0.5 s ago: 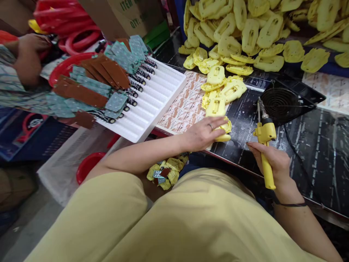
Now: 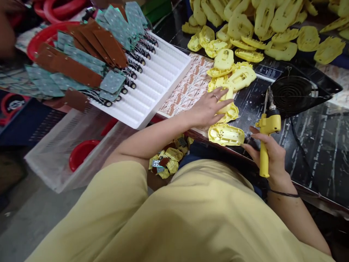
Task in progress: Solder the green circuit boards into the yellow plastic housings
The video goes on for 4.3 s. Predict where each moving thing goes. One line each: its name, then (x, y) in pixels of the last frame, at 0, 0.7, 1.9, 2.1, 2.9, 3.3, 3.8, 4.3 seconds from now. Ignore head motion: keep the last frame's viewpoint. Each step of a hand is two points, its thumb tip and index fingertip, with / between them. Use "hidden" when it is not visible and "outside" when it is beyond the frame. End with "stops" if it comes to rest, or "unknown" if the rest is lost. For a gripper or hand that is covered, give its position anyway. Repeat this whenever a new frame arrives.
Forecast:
yellow soldering gun: (267, 135) (266, 132) (269, 141) (268, 140) (264, 136) (264, 134) (262, 136) (255, 129)
yellow plastic housing: (226, 135) (242, 130) (251, 135) (237, 134) (229, 136) (229, 134) (231, 136) (228, 130)
green circuit board with wires: hidden hidden hidden hidden hidden hidden (172, 45) (207, 114)
left hand: (227, 118)/(236, 104) (219, 116)/(235, 103) (220, 120)/(226, 111) (220, 121)/(228, 115) (159, 25)/(155, 44) (150, 22)/(144, 34) outside/(153, 11) (231, 106)/(228, 107)
right hand: (239, 144)/(247, 137) (244, 139)/(250, 131) (244, 148)/(253, 140) (245, 146)/(248, 140) (248, 132)/(252, 122) (250, 132)/(253, 121) (242, 144)/(246, 134) (230, 138)/(237, 131)

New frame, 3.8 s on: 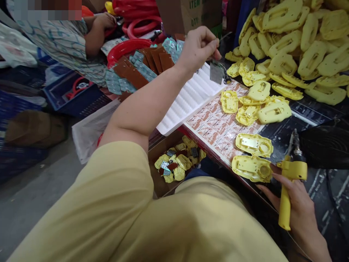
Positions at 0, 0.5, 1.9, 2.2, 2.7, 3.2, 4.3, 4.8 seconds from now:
yellow soldering gun: (289, 180) (282, 170) (308, 238) (298, 228) (308, 228) (331, 231) (318, 230) (304, 215)
yellow plastic housing: (252, 168) (249, 161) (248, 165) stops
green circuit board with wires: (217, 73) (230, 137) (223, 137) (222, 137) stops
left hand: (228, 38)/(210, 46) (259, 137)/(255, 136) (244, 159)/(242, 160) (245, 159)/(241, 161) (244, 159)/(241, 161) stops
right hand: (262, 180)/(269, 172) (249, 169)/(259, 165) (284, 223)/(299, 223) (280, 215)/(289, 224) (288, 218)/(290, 221) (299, 217)/(312, 217) (292, 215)/(318, 214) (283, 210)/(294, 212)

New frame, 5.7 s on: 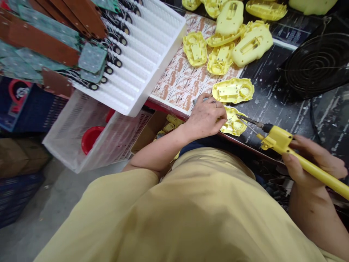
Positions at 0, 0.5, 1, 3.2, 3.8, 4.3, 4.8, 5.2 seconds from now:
yellow soldering gun: (292, 151) (297, 149) (286, 152) (274, 100) (263, 107) (308, 139) (312, 156) (295, 153)
yellow plastic housing: (233, 90) (233, 90) (233, 90) (233, 90) (239, 100) (246, 108) stops
green circuit board with wires: (197, 101) (197, 101) (197, 102) (203, 115) stops
green circuit board with wires: hidden hidden hidden outside (183, 75) (190, 86) (195, 95) (198, 100)
left hand: (221, 117)/(222, 122) (222, 117)/(222, 122) (222, 117)/(222, 121) outside (227, 49)/(211, 58) (235, 100)/(238, 103) (235, 103)/(236, 106) (238, 100)/(239, 103)
right hand: (275, 149)/(297, 135) (288, 146)/(299, 139) (267, 153)/(278, 154) (251, 110)/(251, 106) (246, 116)/(246, 113) (278, 146)/(285, 130) (296, 153)/(336, 138) (280, 147)/(295, 138)

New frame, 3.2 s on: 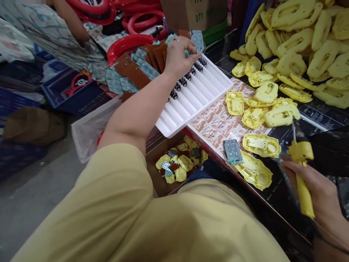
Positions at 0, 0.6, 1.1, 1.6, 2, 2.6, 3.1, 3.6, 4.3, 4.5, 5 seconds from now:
yellow soldering gun: (301, 165) (290, 169) (345, 226) outside (327, 234) (308, 221) (306, 220) (327, 229) (312, 226) (310, 224) (330, 232)
yellow plastic housing: (261, 146) (267, 153) (272, 162) stops
green circuit board with wires: (185, 51) (227, 125) (227, 131) (227, 136) (227, 140) (229, 140) (230, 141) (229, 141) hidden hidden hidden
left hand: (199, 54)/(192, 55) (273, 124)/(252, 118) (261, 150)/(263, 153) (261, 153)/(260, 155) (264, 151)/(264, 153) (267, 152)/(263, 154) (267, 151)/(264, 154) (267, 152)/(264, 154) (260, 154)/(260, 158) stops
right hand: (277, 166)/(276, 161) (271, 170)/(272, 168) (309, 220)/(316, 203) (329, 235)/outside (309, 219)/(327, 216) (290, 207)/(300, 218) (291, 209)/(298, 215) (306, 215)/(331, 216) (293, 211)/(307, 224) (289, 210)/(302, 220) (307, 217)/(324, 221)

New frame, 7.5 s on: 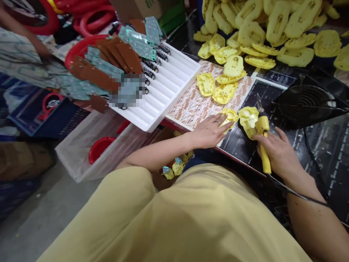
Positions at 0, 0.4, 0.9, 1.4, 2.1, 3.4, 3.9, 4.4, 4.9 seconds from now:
yellow soldering gun: (263, 137) (277, 141) (270, 147) (272, 147) (255, 145) (315, 175) (287, 166) (298, 166) (291, 167)
yellow plastic housing: (249, 122) (252, 137) (240, 142) (241, 142) (234, 137) (238, 137) stops
yellow plastic housing: (227, 118) (244, 118) stops
green circuit board with wires: hidden hidden hidden hidden (148, 51) (207, 119) stops
left hand: (226, 134)/(233, 122) (242, 126)/(251, 120) (185, 60)/(189, 63) (160, 48)/(159, 49) (155, 27)/(149, 38) (231, 132)/(232, 134) stops
right hand: (259, 144)/(250, 140) (257, 150)/(257, 144) (252, 147)/(256, 136) (255, 146)/(257, 134) (242, 148)/(240, 146) (301, 177)/(318, 159) (272, 163)/(279, 168) (280, 163)/(290, 167) (275, 166)/(295, 150)

